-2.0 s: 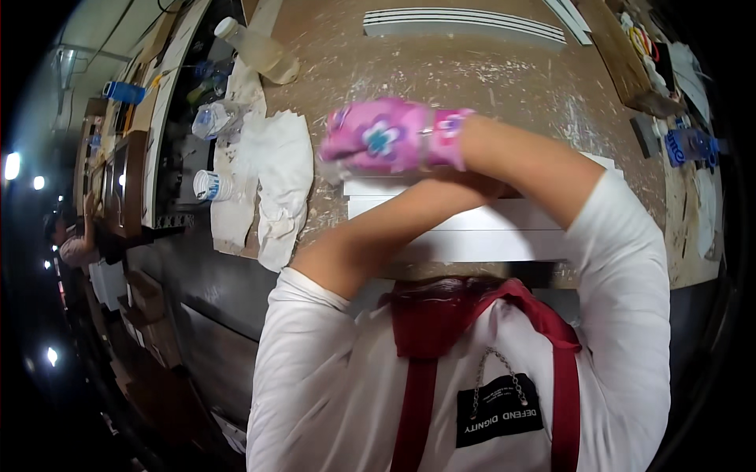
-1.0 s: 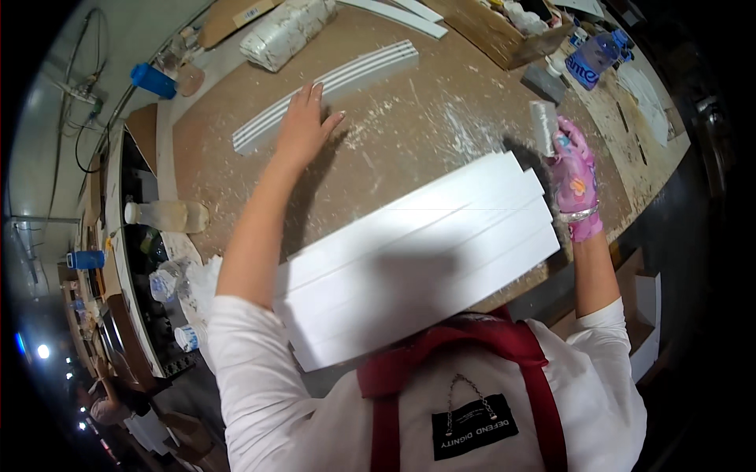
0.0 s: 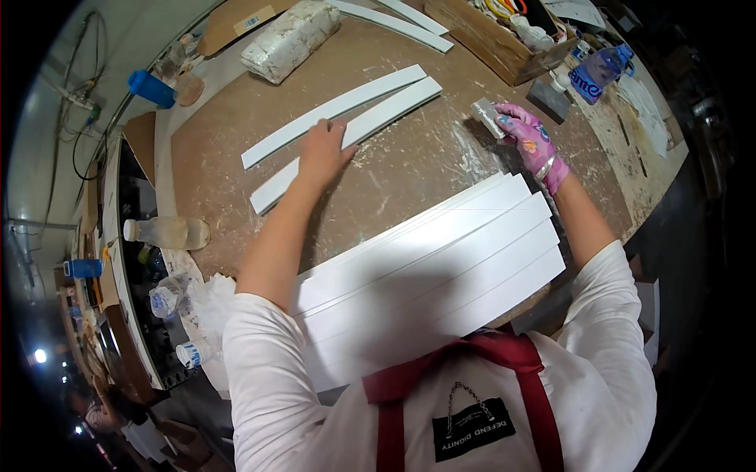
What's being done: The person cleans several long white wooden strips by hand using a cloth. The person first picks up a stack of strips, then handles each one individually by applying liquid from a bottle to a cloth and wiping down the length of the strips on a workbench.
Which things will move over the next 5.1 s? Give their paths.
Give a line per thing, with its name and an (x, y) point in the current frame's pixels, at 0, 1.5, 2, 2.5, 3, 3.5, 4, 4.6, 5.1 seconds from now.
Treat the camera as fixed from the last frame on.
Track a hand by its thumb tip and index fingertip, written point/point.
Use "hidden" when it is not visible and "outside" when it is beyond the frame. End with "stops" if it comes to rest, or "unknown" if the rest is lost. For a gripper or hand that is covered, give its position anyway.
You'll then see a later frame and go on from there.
small metal scraper blade: (488, 118) (260, 229) (434, 50) (480, 126) (267, 222) (395, 173) (529, 133) (482, 137) (543, 108)
long white wooden strip: (345, 137) (375, 173) (362, 167) (365, 164) (374, 164) (355, 161) (400, 232) hidden hidden
long white wooden strip: (347, 143) hidden (361, 172) (361, 172) (361, 172) (361, 172) (361, 172) (366, 167) (418, 269)
left hand: (351, 149)/(342, 126) (391, 172)/(390, 156) (367, 169)/(364, 156) (379, 176)/(371, 147) (386, 172)/(381, 147) (372, 173)/(361, 146) (404, 270)/(402, 221) (374, 181)/(368, 153) (432, 287)/(435, 242)
right hand: (501, 118)/(494, 111) (271, 218)/(262, 220) (450, 57)/(437, 44) (493, 131)/(484, 114) (278, 213)/(263, 210) (338, 96)/(332, 78) (538, 136)/(534, 116) (492, 142)/(481, 124) (556, 118)/(544, 85)

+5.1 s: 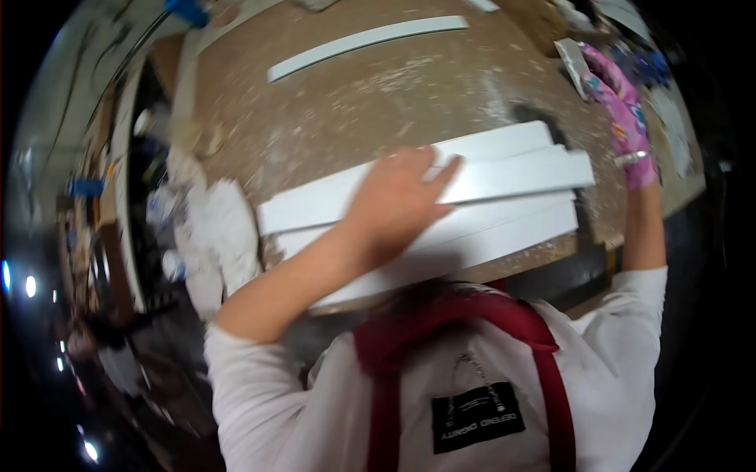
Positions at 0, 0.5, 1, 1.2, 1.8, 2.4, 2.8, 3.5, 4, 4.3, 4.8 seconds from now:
small metal scraper blade: (574, 67) (269, 227) (276, 247) (241, 219) (600, 106) (604, 136) (268, 244) (518, 99) (578, 111) (596, 116) (583, 145)
long white wooden strip: (431, 189) (386, 211) (406, 217) (401, 207) (440, 186) (436, 192) (407, 216) (425, 226) hidden hidden hidden
long white wooden strip: (366, 38) (366, 38) (366, 38) (366, 38) (366, 38) (366, 38) (366, 38) (366, 38) (369, 41) (364, 50) (458, 203)
long white wooden strip: hidden hidden hidden hidden hidden hidden hidden hidden (370, 43) (371, 54) (460, 211)
left hand: (443, 208)/(455, 159) (468, 214)/(463, 176) (465, 214)/(466, 182) (464, 215)/(462, 178) (450, 188)/(449, 158) (453, 204)/(459, 155) (449, 211)/(451, 158) (455, 250)/(457, 196) (364, 54)/(353, 33) (364, 64)/(353, 52) (421, 242)/(426, 192)
right hand: (585, 76)/(577, 49) (289, 213)/(277, 207) (292, 232)/(274, 228) (259, 217)/(256, 204) (614, 124)/(609, 95) (610, 158)/(606, 124) (274, 233)/(267, 226) (540, 114)/(528, 82) (593, 126)/(590, 104) (609, 131)/(608, 112) (594, 166)/(591, 138)

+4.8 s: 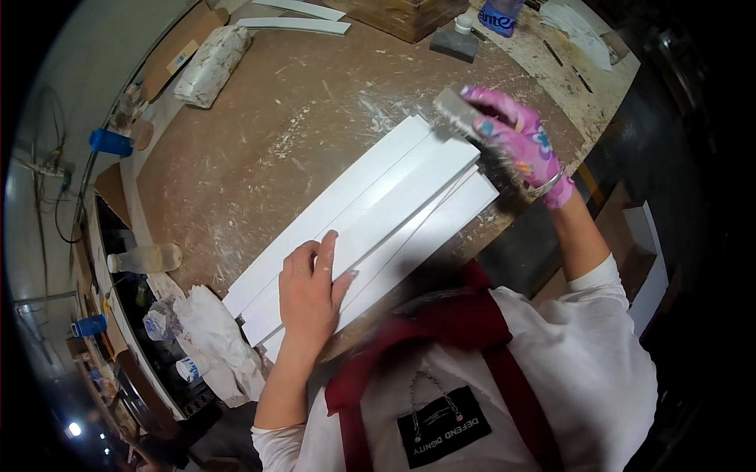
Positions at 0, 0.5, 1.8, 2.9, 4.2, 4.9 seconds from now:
small metal scraper blade: (458, 113) (463, 136) (404, 44) (272, 258) (307, 153) (188, 293)
long white wooden strip: (369, 230) (365, 244) (336, 235) (328, 240) hidden hidden
long white wooden strip: (372, 236) (372, 255) hidden hidden hidden hidden
left hand: (352, 277)/(332, 236) (353, 278)/(332, 241) (340, 246)/(334, 227) (345, 228)/(330, 196) (286, 191)/(269, 167) (215, 294)/(224, 275)
right hand: (477, 127)/(466, 101) (495, 141)/(478, 116) (423, 52)/(397, 29) (251, 277)/(225, 277) (276, 182)/(252, 148) (473, 82)/(457, 69)

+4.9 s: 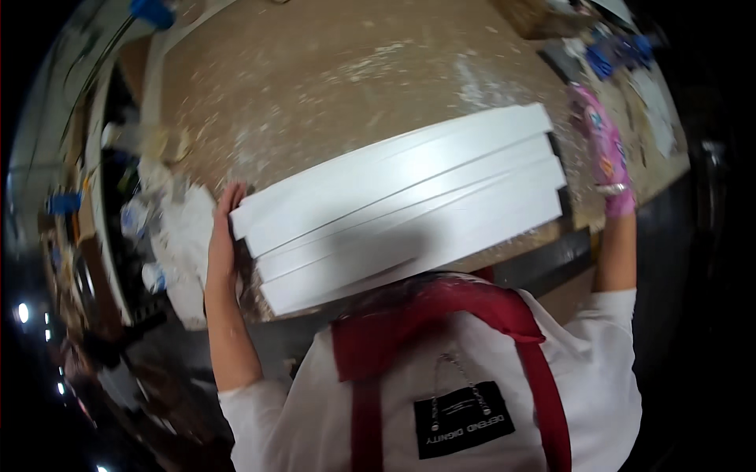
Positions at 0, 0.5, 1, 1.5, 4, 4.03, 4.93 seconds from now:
stack of white wooden strips: (396, 201) (400, 198) (396, 203) (402, 190) (398, 71) stops
white cloth rag: (191, 242) (191, 242) (191, 242) (191, 242) (617, 210) (611, 211) (546, 290)
left hand: (218, 202)/(232, 182) (219, 200)/(244, 180) (246, 260)/(269, 240) (244, 239)/(261, 219) (254, 182)/(249, 162) (288, 179)/(285, 156) (524, 273)/(528, 263)
right hand: (586, 112)/(572, 90) (540, 142)/(533, 114) (538, 197)/(540, 164) (550, 166)/(536, 155) (636, 195)/(627, 184) (636, 194)/(624, 182) (638, 232)/(630, 214)

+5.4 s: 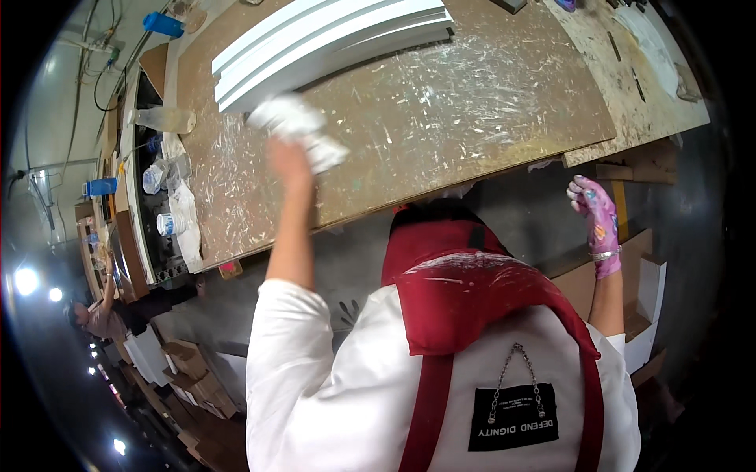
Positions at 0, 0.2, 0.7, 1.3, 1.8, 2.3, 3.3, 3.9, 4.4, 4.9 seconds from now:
white cloth rag: (298, 130) (527, 153) (300, 116) (519, 30) (562, 101) (273, 226) (246, 141) (270, 310) (216, 281) (346, 205)
left hand: (291, 141)/(275, 136) (504, 145)/(508, 133) (336, 124)/(320, 107) (509, 33)/(504, 15) (556, 118)/(558, 89) (260, 254)/(249, 250) (280, 135)/(261, 122) (229, 317)/(239, 317) (192, 301)/(197, 291) (286, 197)/(280, 179)
right hand: (587, 187)/(577, 179) (599, 182)/(589, 171) (583, 235)/(578, 228) (566, 298)/(565, 295) (559, 279)/(554, 282) (557, 223)/(553, 229) (414, 137)/(408, 126) (392, 151)/(383, 144) (419, 142)/(405, 134) (307, 208)/(295, 188)

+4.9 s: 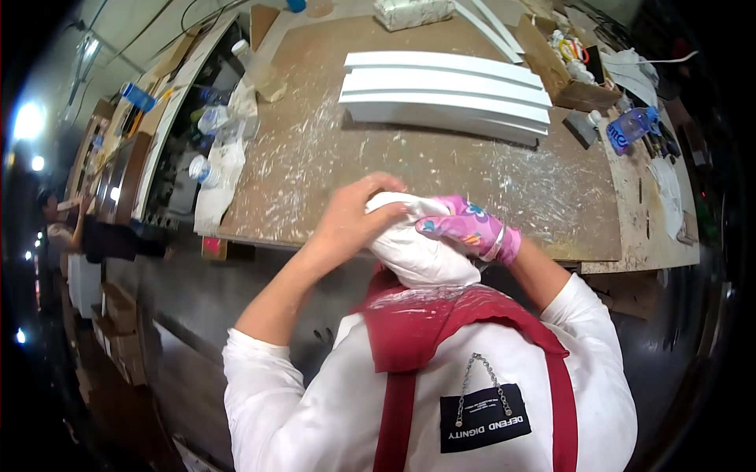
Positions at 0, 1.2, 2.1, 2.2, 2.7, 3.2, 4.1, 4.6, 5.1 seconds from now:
white cloth rag: (419, 242) (399, 185) (455, 162) (452, 150) (426, 186) (431, 189) (370, 213) (389, 186) (453, 221)
clear bottle of yellowish liquid with white cap: hidden (247, 83) (307, 104) (370, 129) (366, 131) (362, 128) (255, 250) (257, 143) (283, 70)
left hand: (397, 209)/(392, 192) (262, 86)/(255, 79) (320, 132)/(320, 91) (350, 172)/(362, 123) (346, 164)/(374, 130) (338, 151)/(370, 129) (304, 229)/(299, 197) (304, 172)/(281, 145) (300, 82)/(277, 73)
right hand: (422, 227)/(400, 206) (413, 190)/(399, 180) (457, 173)/(459, 156) (461, 158)/(468, 135) (461, 173)/(443, 161) (460, 178)/(440, 168) (378, 181)/(363, 183) (424, 156)/(394, 158) (493, 213)/(471, 201)

